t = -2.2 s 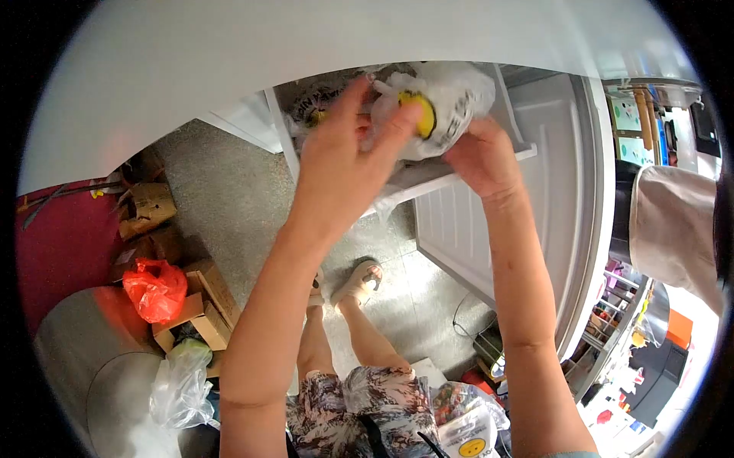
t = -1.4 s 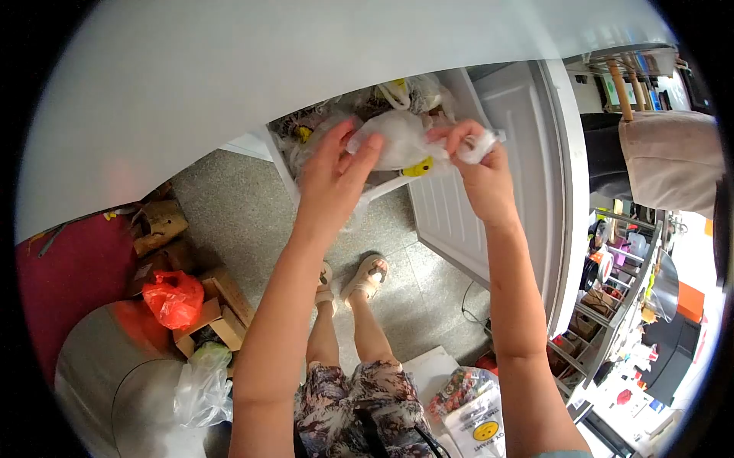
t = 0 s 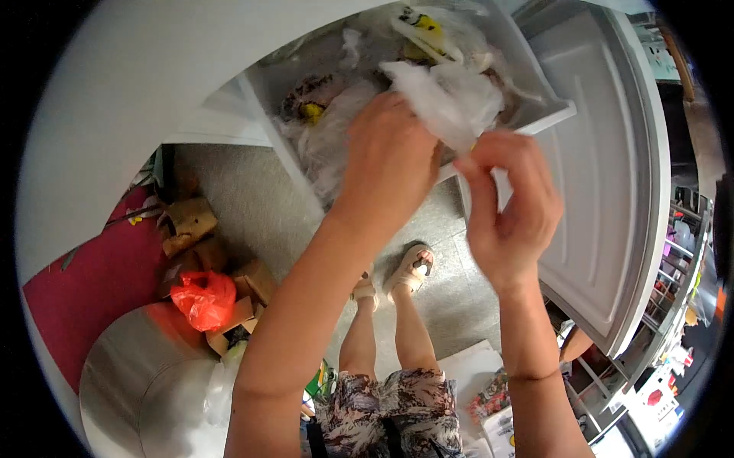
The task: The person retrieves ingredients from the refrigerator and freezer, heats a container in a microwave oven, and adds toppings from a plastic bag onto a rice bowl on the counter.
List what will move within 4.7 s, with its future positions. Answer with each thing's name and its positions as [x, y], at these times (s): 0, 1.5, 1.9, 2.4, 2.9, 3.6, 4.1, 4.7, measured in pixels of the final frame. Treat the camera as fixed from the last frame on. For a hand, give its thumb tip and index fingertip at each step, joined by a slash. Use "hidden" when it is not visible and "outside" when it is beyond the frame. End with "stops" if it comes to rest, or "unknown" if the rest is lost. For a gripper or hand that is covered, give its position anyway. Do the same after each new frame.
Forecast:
white smiley plastic bag: [447, 103] [454, 129] [487, 110] [518, 139] [442, 132] [507, 164] [486, 164] [472, 106]
small white wrapped food bundle: hidden hidden hidden [462, 121] [430, 112] [548, 138] hidden hidden
left hand: [436, 132]/[436, 124] [417, 134]/[426, 100] [435, 148]/[432, 130] [394, 264]/[375, 263] [403, 236]/[368, 238] [427, 267]/[394, 267] [423, 276]/[395, 277] [399, 259]/[375, 249]
right hand: [472, 166]/[476, 163] [496, 124]/[492, 99] [524, 101]/[529, 100] [643, 119]/[619, 101] [456, 107]/[444, 105] [571, 107]/[516, 87] [505, 106]/[490, 102] [600, 59]/[534, 53]

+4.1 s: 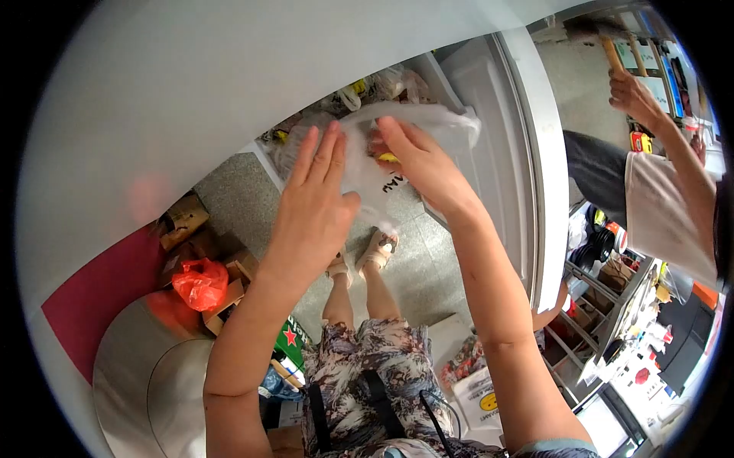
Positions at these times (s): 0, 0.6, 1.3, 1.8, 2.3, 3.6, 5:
white smiley plastic bag: [373, 160] [366, 136] [370, 133] [366, 128] [393, 143] [337, 137] [336, 114]
long plastic-wrapped piece of meat: hidden [384, 140] [391, 140] [405, 118] [378, 144] hidden hidden
left hand: [345, 208]/[333, 209] [336, 203]/[326, 200] [342, 206]/[335, 196] [370, 182]/[386, 163] [363, 218]/[383, 194] [329, 114]/[364, 133] [317, 127]/[314, 111]
right hand: [383, 133]/[386, 127] [426, 102]/[393, 107] [438, 109]/[408, 107] [455, 90]/[429, 82] [434, 115]/[429, 110] [369, 157]/[360, 121] [438, 115]/[430, 104]

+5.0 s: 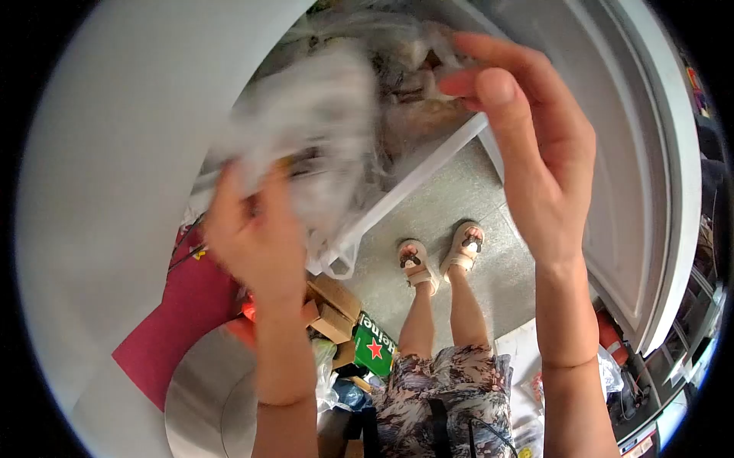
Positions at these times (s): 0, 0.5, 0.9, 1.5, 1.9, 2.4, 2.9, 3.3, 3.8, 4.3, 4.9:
smiley plastic bag of brown food: [396, 57] [355, 73] [394, 86] [360, 70] [380, 91] [394, 91] [366, 78] [393, 88] stops
translucent THANK YOU bag of wrapped portions: hidden hidden hidden hidden hidden [343, 8] [343, 8] [327, 22] [353, 28] [361, 10] [374, 18]
left hand: [278, 163]/[264, 141] [270, 150]/[229, 129] [328, 104]/[343, 56] [292, 76]/[294, 22] [259, 165]/[245, 113] [259, 140]/[244, 93] [259, 134]/[247, 91] [238, 178]/[228, 144] [257, 163]/[249, 124] [275, 58]/[263, 55] [234, 76]/[248, 64]
right hand: [483, 79]/[461, 60] [414, 69]/[416, 33] [352, 44]/[345, 13] [401, 69]/[397, 45] [413, 147]/[417, 141] [304, 97]/[318, 65] [370, 41]/[378, 27] [351, 77]/[342, 67] [408, 31]/[410, 18] outside outside

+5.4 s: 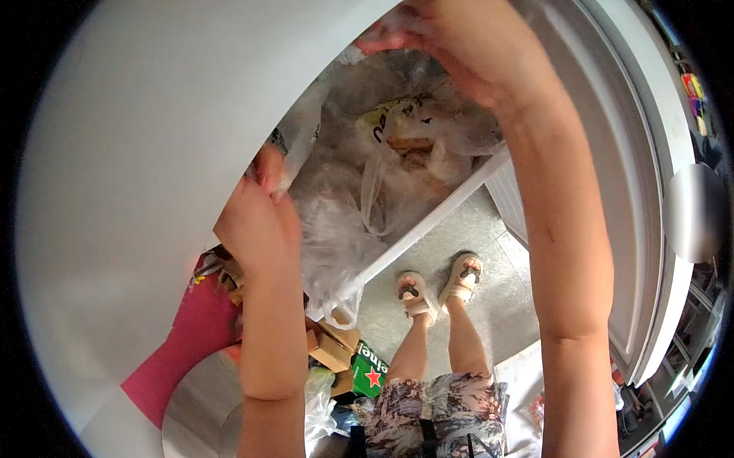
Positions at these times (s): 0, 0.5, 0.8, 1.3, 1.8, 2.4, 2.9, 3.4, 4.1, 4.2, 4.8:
translucent THANK YOU bag of wrapped portions: [356, 74] [381, 102] [355, 142] [351, 144] [284, 214] [330, 168] [327, 172] [321, 189] [306, 175] [306, 166] [313, 172]
small plastic-wrapped meat portion: hidden hidden hidden hidden [331, 152] [406, 214] [464, 236] [481, 260] [395, 369] [429, 372] [379, 264]
left hand: [223, 134]/[243, 122] [224, 195]/[256, 215] [190, 350]/[205, 292] [268, 339]/[250, 258] [229, 328]/[219, 250] [267, 331]/[260, 261] [268, 316]/[242, 255] [268, 347]/[264, 336] [376, 254]/[357, 193] [344, 226]/[352, 198] [340, 274]/[325, 241]
right hand: [364, 23]/[362, 14] outside [598, 20]/outside [357, 210]/[345, 194] [323, 175]/[350, 135] [440, 186]/[390, 178] [520, 191]/[435, 199] [491, 194]/[504, 164] [369, 346]/[373, 295] [380, 300]/[377, 220] [314, 203]/[293, 190]

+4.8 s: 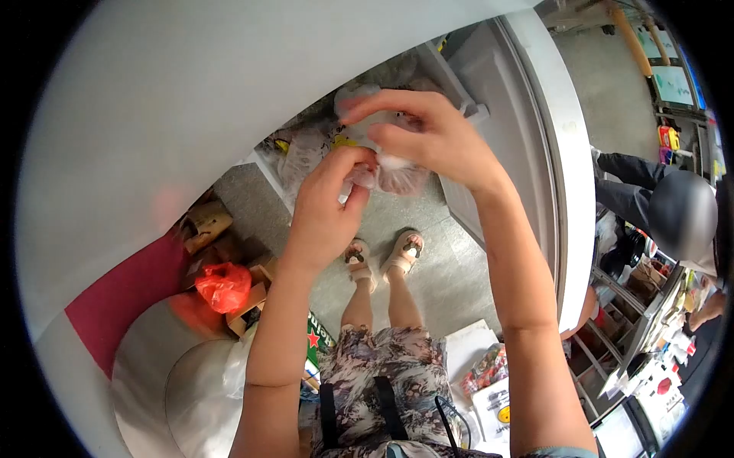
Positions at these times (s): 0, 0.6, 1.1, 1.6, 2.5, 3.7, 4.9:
translucent THANK YOU bag of wrapped portions: [358, 120] [362, 124] [370, 107] hidden hidden hidden hidden
small plastic-wrapped meat portion: [399, 169] [416, 126] [481, 206] [590, 341] outside outside [599, 444]
white freezer drawer: [367, 143] [367, 143] [383, 128] [395, 87] hidden hidden hidden
white freezer door: [525, 160] [525, 160] [525, 160] [536, 170] [419, 109] stops
left hand: [365, 180]/[365, 157] [315, 179]/[319, 165] [339, 168]/[366, 136] [331, 198]/[351, 172] outside outside [604, 449]/[604, 448]
right hand: [376, 132]/[358, 124] [417, 94]/[413, 87] [489, 181]/[490, 160] [599, 299]/[602, 285] outside outside [595, 444]/[595, 434]

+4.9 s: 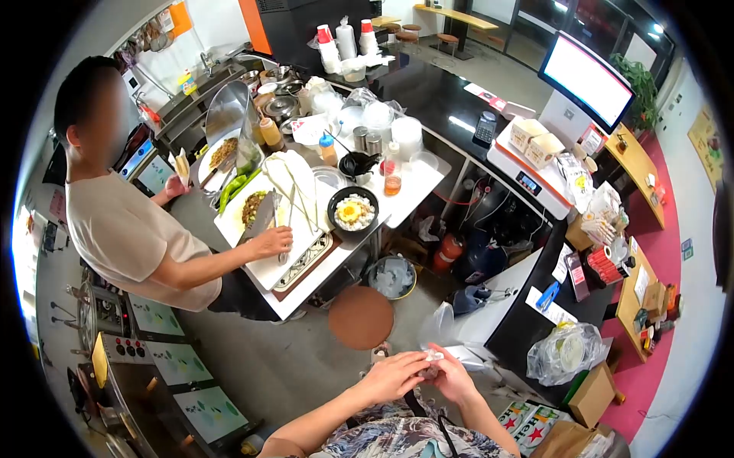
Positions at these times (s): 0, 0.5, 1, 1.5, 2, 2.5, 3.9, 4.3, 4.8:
small plastic-wrapped meat portion: [431, 363] [505, 396] outside [625, 383] [645, 281] [630, 195] [508, 62] [470, 50] [425, 40]
left hand: [422, 380]/[430, 363] [491, 414]/[505, 395] outside [620, 397]/[627, 382] [659, 288]/[659, 281] [655, 193]/[652, 188] [530, 62]/[526, 63] [479, 43]/[475, 43] [449, 38]/[444, 39]
right hand: [436, 362]/[432, 345] [503, 403]/[510, 377] outside/[580, 448] [624, 387]/[621, 377] [647, 281]/[644, 277] [631, 193]/[627, 192] [509, 61]/[504, 62] [470, 47]/[466, 50] [424, 37]/[421, 40]

